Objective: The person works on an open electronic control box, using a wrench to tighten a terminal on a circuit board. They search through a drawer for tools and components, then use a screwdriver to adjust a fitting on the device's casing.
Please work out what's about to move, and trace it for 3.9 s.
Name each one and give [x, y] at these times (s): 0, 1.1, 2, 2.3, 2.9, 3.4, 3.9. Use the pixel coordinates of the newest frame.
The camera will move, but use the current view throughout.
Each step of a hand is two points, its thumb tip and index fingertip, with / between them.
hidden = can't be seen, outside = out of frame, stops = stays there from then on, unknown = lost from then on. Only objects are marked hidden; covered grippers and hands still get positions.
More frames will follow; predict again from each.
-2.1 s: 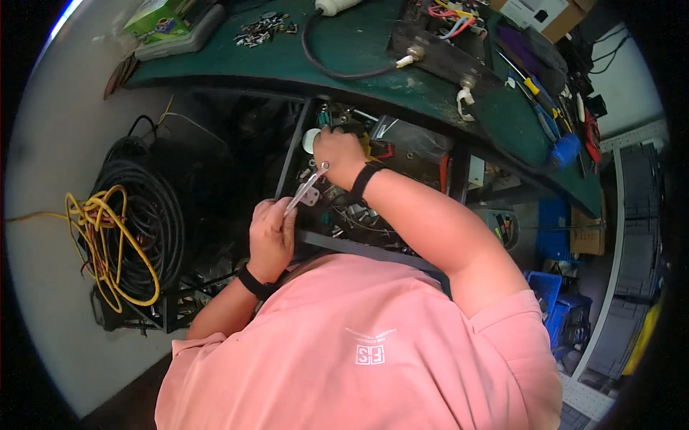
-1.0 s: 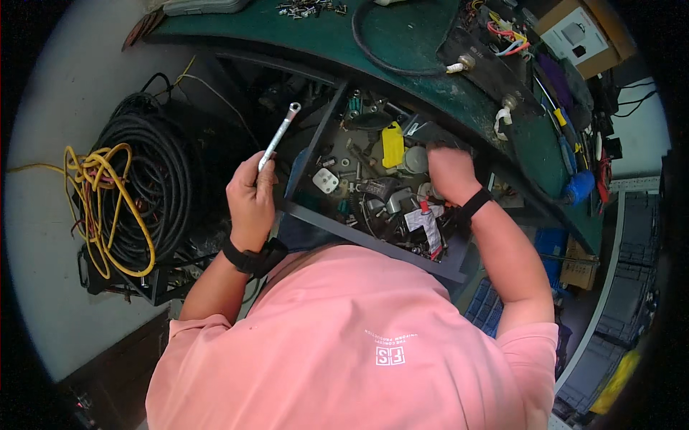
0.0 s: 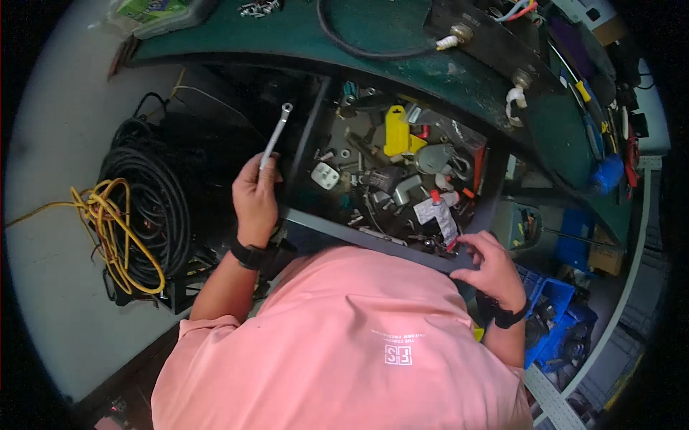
silver ring wrench: [274, 138] [293, 131] [261, 129] [262, 128] [275, 142] [392, 209] [503, 226]
left hand: [271, 159]/[277, 154] [280, 151]/[281, 148] [247, 146]/[246, 141] [248, 145]/[247, 140] [264, 158]/[262, 150] [364, 215]/[371, 202] [414, 228]/[428, 212]
right hand: [454, 277]/[461, 241] [450, 279]/[458, 248] [450, 278]/[457, 248] [450, 278]/[457, 247] [467, 270]/[474, 242] [448, 244]/[455, 213] [523, 237]/[524, 229]

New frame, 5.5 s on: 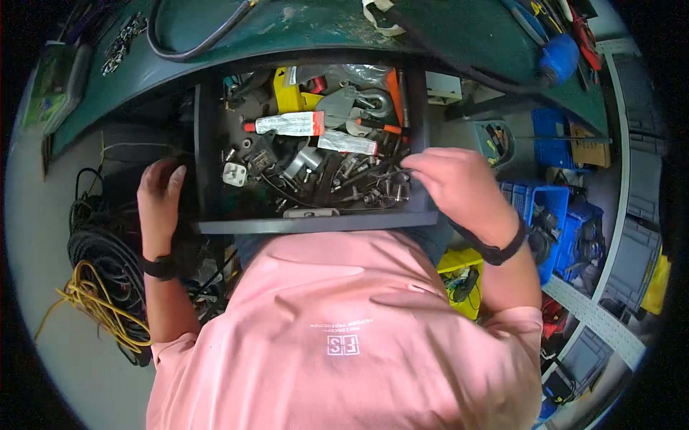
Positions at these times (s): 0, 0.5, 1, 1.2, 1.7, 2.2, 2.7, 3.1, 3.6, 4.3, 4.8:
silver ring wrench: [396, 171] [339, 170] [309, 196] [311, 188] [305, 200] [301, 161] [345, 149] [425, 155] [423, 162] [429, 171] [442, 170]
left hand: [180, 169]/[173, 161] [184, 175]/[189, 174] [185, 176]/[194, 179] [187, 177]/[194, 179] [186, 180]/[196, 182] [191, 179]/[198, 182] [190, 179]/[196, 184] [189, 177]/[196, 180] [188, 173]/[195, 179] [187, 172]/[190, 176] [176, 176]/[179, 176]
right hand: [422, 174]/[416, 164] [354, 158]/[351, 162] [330, 188]/[324, 187] [333, 184]/[333, 185] [330, 191]/[322, 189] [322, 162]/[325, 165] [370, 139]/[363, 137] [451, 157]/[442, 149] [447, 166]/[439, 157] [448, 174]/[440, 164] [478, 177]/[463, 166]

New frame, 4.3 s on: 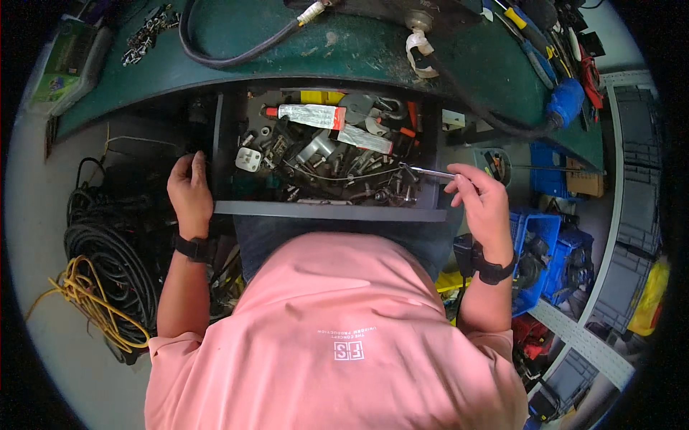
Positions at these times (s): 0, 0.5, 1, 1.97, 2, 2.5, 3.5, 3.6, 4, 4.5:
silver ring wrench: [439, 174] [452, 173] [438, 174] [469, 173] [472, 171] [496, 151] [522, 106] [521, 80] [467, 8] [452, 9]
left hand: [198, 153]/[200, 158] [187, 155]/[189, 157] [268, 177]/[277, 169] [320, 245]/[320, 241] [311, 250]/[314, 243] [311, 211]/[313, 199] [325, 110]/[323, 95] [326, 105]/[319, 86] [406, 188]/[418, 160] [426, 35]/[426, 2]
right hand: [457, 178]/[450, 168] [485, 181]/[471, 171] [481, 181]/[461, 171] [470, 167]/[442, 165] [472, 165]/[445, 167] [494, 163]/[488, 172] [536, 121]/[529, 111] [537, 97]/[529, 91] [484, 21]/[480, 21] [468, 20]/[471, 31]

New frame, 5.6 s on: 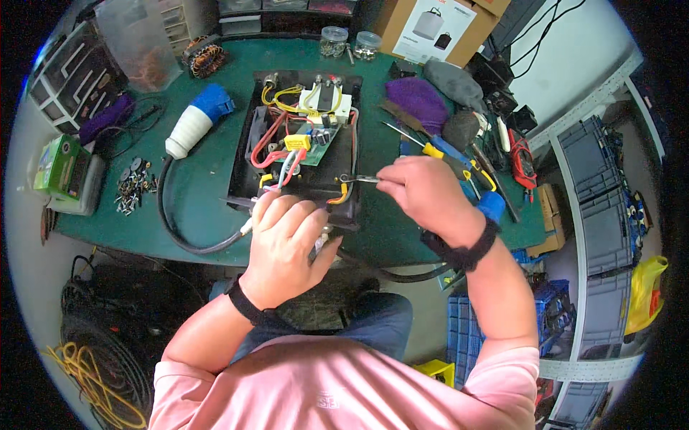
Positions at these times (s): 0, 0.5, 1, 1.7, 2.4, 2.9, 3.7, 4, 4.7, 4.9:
silver ring wrench: [366, 180] [366, 179] [360, 184] [360, 176] [359, 175] [388, 150] [389, 156] [362, 166] [340, 186] [334, 188]
green circuit board: [309, 143] [309, 143] [309, 143] [309, 143] [309, 143] [309, 143] [309, 143] [309, 143] [320, 135] [314, 126]
left hand: [331, 240]/[325, 217] [358, 255]/[351, 200] [359, 254]/[347, 216] [350, 243]/[346, 219] [341, 237]/[348, 215] [346, 240]/[350, 210] [243, 222]/[243, 206] [206, 216]/[204, 205] [303, 158]/[294, 128] [296, 147]/[276, 132]
right hand: [380, 186]/[386, 184] [376, 184]/[384, 190] [371, 187]/[385, 196] [373, 175]/[390, 172] [371, 178]/[387, 178] [390, 163]/[399, 164] [396, 166]/[397, 166] [371, 174]/[370, 172] [357, 193]/[360, 194] [351, 199]/[354, 198]

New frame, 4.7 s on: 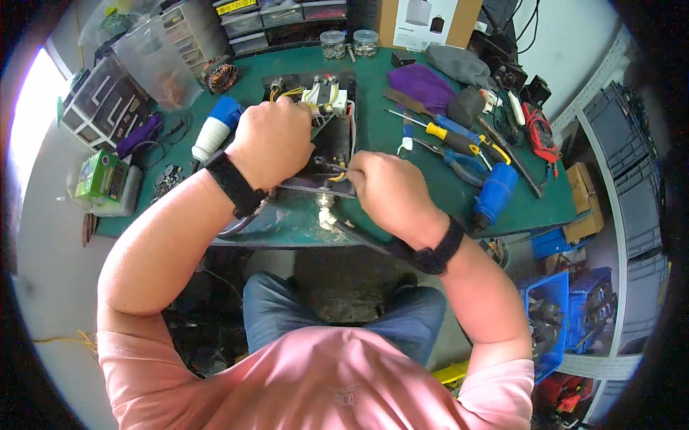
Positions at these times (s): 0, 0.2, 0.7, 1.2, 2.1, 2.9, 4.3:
silver ring wrench: [338, 168] [329, 168] [338, 171] [299, 154] [295, 166] [305, 168] [305, 158]
green circuit board: [317, 126] [311, 119] [262, 113] [257, 112] [270, 115] [274, 117] [274, 120]
left hand: [305, 148]/[294, 123] [297, 139]/[279, 128] [255, 136]/[245, 136] [253, 133]/[250, 139] [259, 133]/[255, 132] [260, 132]/[255, 136] [258, 137]/[254, 138]
right hand: [354, 173]/[359, 174] [345, 176]/[350, 176] [353, 177]/[358, 177] [308, 152]/[326, 152] [297, 174]/[330, 185] [314, 181]/[336, 185] [309, 151]/[340, 154]

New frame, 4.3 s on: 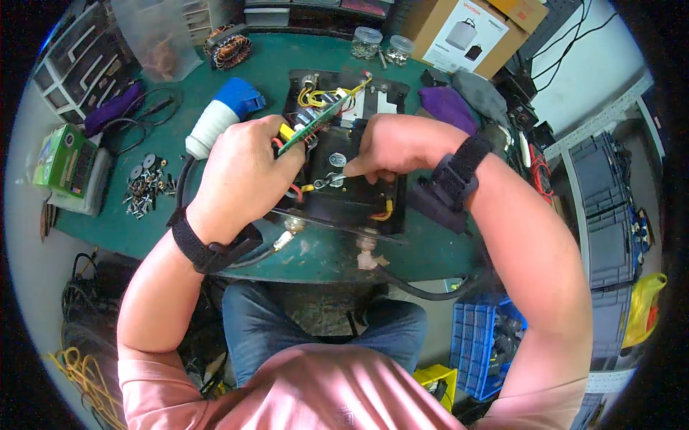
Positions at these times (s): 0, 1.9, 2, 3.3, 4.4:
silver ring wrench: [337, 177] [332, 183] [334, 181] [460, 255] [443, 235]
green circuit board: [312, 126] [311, 127] [313, 126] [299, 120] [277, 109]
left hand: [292, 145]/[280, 144] [288, 146]/[277, 145] [290, 146]/[279, 145] [289, 143]/[275, 146] [270, 138]/[259, 140]
right hand: [346, 172]/[378, 180] [361, 183]/[351, 186] [365, 180]/[351, 182] [460, 265]/[465, 265] [453, 247]/[451, 247]

